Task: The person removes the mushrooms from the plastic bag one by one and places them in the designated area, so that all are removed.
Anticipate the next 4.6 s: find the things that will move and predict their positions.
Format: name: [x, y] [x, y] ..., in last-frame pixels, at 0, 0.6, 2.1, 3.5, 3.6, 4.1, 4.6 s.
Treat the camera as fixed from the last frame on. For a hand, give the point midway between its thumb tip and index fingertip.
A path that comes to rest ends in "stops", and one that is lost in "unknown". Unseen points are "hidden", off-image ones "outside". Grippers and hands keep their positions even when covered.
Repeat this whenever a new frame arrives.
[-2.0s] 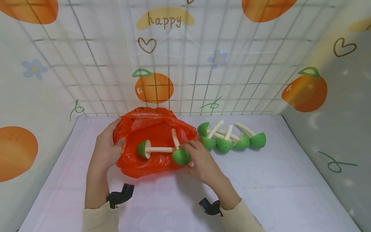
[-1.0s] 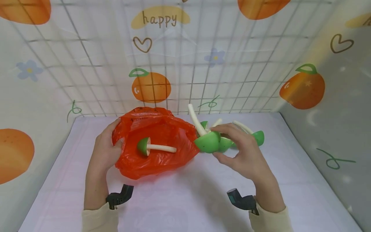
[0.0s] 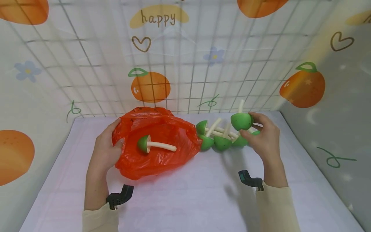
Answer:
right hand: [254, 122] [253, 119] [249, 120] [248, 122] [248, 121] [241, 117] [209, 124]

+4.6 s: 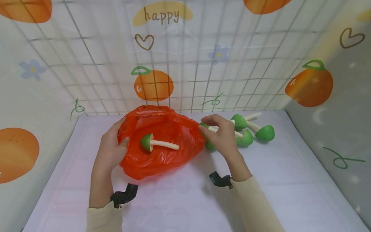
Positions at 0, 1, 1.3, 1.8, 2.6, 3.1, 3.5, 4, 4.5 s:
green-capped toy mushroom: [156, 143] [156, 143] [156, 143] [156, 142] [156, 142] [155, 139] [160, 133] [188, 113] [229, 101]
right hand: [212, 124] [186, 140] [187, 143] [186, 145] [184, 142] [187, 139] [197, 134] [228, 122] [264, 113]

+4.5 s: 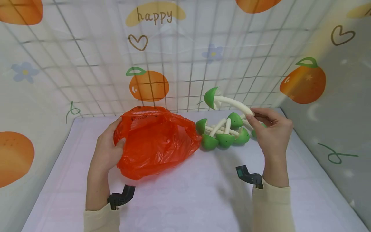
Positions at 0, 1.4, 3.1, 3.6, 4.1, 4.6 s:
green-capped toy mushroom: [223, 100] [252, 114] [255, 128] stops
right hand: [258, 111] [282, 125] [270, 145] [262, 146] stops

